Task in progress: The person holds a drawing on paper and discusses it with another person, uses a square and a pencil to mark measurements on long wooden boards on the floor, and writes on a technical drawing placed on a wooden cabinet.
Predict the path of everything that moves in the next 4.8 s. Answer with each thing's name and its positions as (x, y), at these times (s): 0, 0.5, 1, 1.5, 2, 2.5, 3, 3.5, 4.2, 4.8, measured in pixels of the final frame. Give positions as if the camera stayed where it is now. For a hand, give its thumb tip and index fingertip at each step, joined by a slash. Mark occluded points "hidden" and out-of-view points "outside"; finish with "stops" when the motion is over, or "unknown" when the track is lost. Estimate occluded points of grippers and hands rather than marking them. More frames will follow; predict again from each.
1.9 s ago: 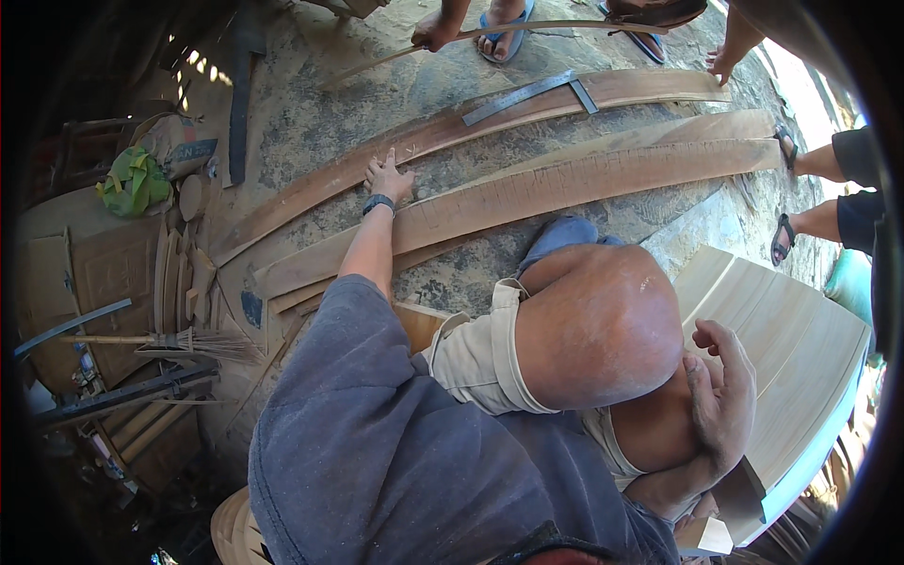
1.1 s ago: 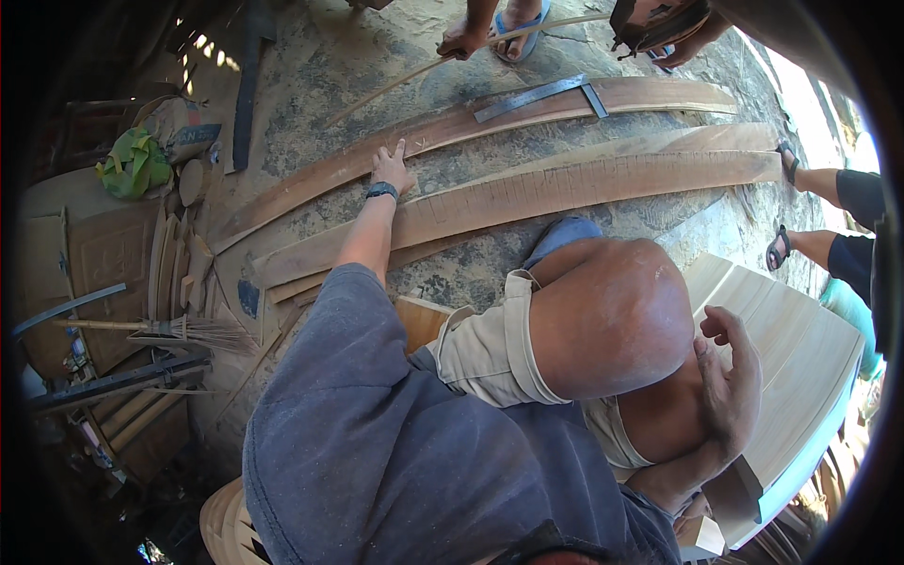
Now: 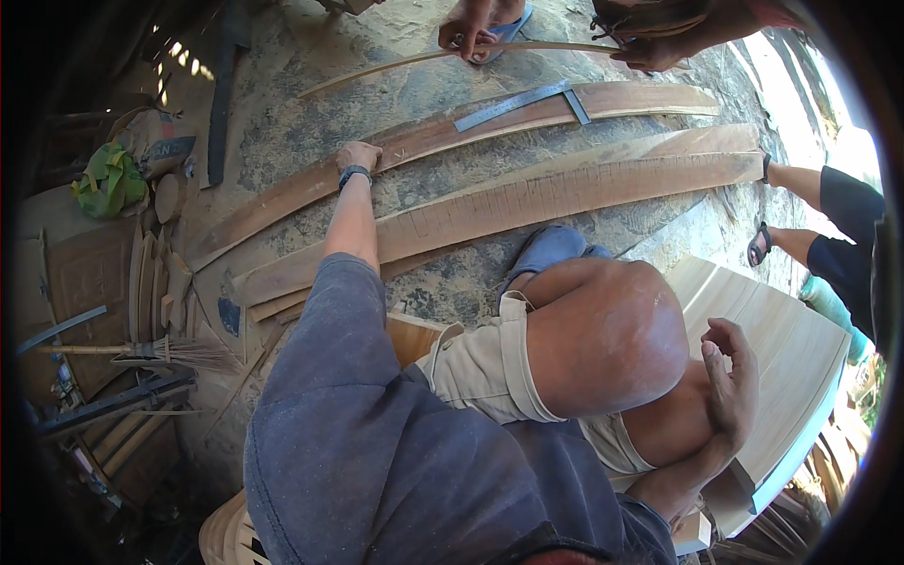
right hand: (708, 347)/(713, 323) (710, 344)/(713, 324) (710, 341)/(714, 323) (709, 338)/(714, 322) (707, 336)/(711, 318) (703, 337)/(707, 319) (702, 341)/(706, 323) (704, 343)/(708, 324) (829, 445)/(834, 444) (805, 431)/(807, 426)

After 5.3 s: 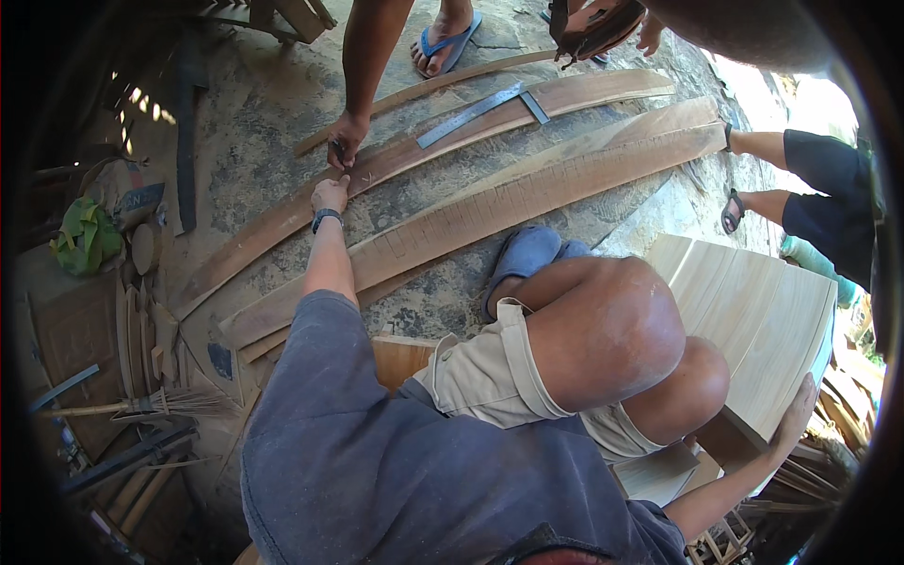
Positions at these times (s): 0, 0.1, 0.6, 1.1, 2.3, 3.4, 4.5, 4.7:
right hand: (809, 379)/(808, 374) (808, 378)/(808, 374) (813, 372)/(817, 371) (824, 347)/(832, 337) (821, 404)/(828, 408) (798, 403)/(796, 402) stops

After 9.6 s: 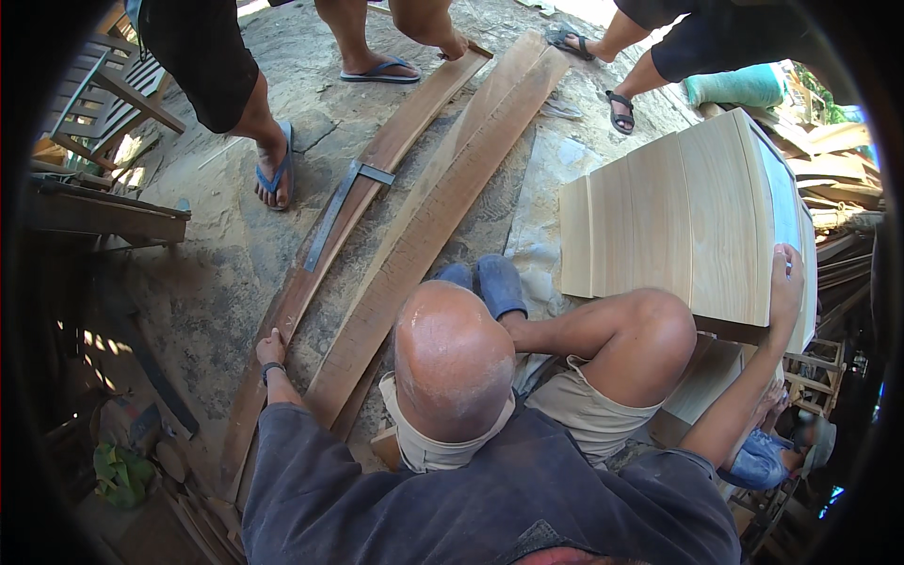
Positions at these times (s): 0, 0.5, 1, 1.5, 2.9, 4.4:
left hand: (276, 327)/(276, 343) (275, 327)/(275, 344) (275, 327)/(275, 342) (277, 324)/(276, 339) (276, 327)/(277, 344) (315, 268)/(305, 261)
right hand: (780, 248)/(782, 247) (780, 248)/(781, 247) (779, 247)/(781, 245) (791, 202)/(797, 196) (459, 94)/(476, 100) (485, 108)/(490, 95)

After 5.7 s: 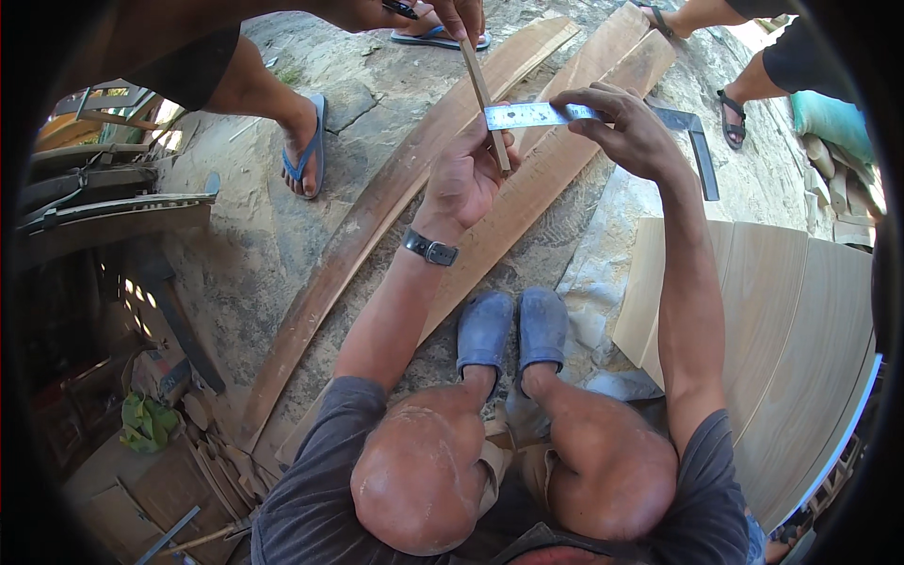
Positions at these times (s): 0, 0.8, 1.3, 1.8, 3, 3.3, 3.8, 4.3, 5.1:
metal try square with dark handle: (593, 114) (586, 118) (585, 119) (588, 121) outside hidden outside (522, 541) (423, 462)
left hand: (478, 115)/(504, 117) (472, 122)/(499, 123) (471, 124)/(495, 126) (471, 125)/(494, 129) (173, 479)/(173, 451) (453, 536)/(432, 474) (535, 514)/(555, 473) (554, 501)/(561, 466) (555, 495)/(556, 441)
right hand: (573, 124)/(559, 102) (566, 129)/(551, 109) (567, 131)/(553, 111) (562, 132)/(549, 114) outside outside (289, 500)/(263, 457) (324, 398)/(330, 361) (447, 403)/(418, 355)

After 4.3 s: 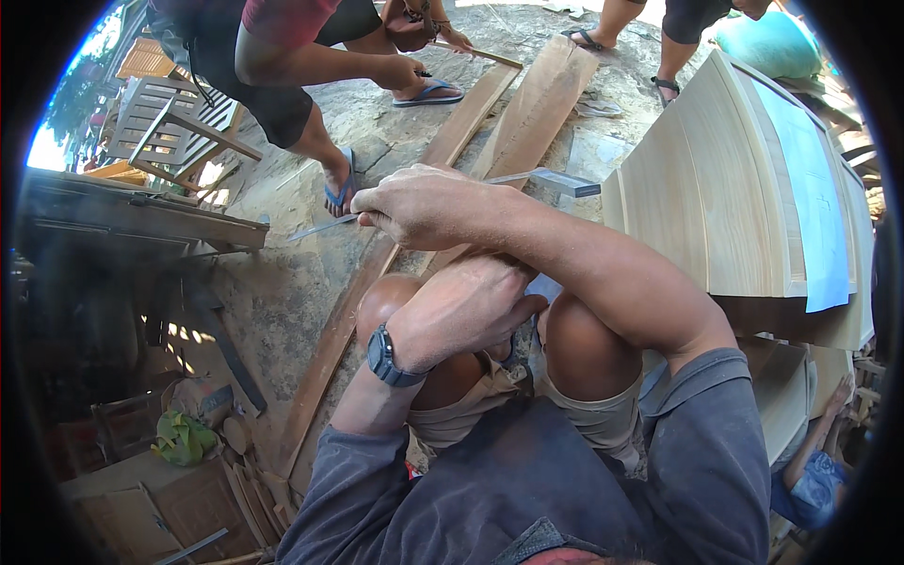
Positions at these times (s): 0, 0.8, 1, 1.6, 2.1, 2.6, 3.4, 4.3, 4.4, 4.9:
metal try square with dark handle: (459, 186) (427, 197) (447, 197) (416, 251) (421, 251) (421, 276) (420, 307) stops
left hand: (536, 305)/(530, 271) (529, 285)/(515, 243) (533, 275)/(517, 229) (360, 283)/(402, 300) (382, 291)/(401, 294) (396, 337)/(408, 336) (402, 365)/(410, 382) (405, 359)/(398, 369) (403, 359)/(397, 369) (381, 339)/(391, 352)
right hand: (369, 221)/(372, 216) (436, 213)/(419, 194) (452, 209)/(438, 191) (428, 258)/(412, 242) (416, 252)/(407, 232) (430, 192)/(446, 179) (475, 213)/(479, 200) (494, 209)/(494, 196) (495, 209)/(494, 195) (462, 157)/(477, 149)

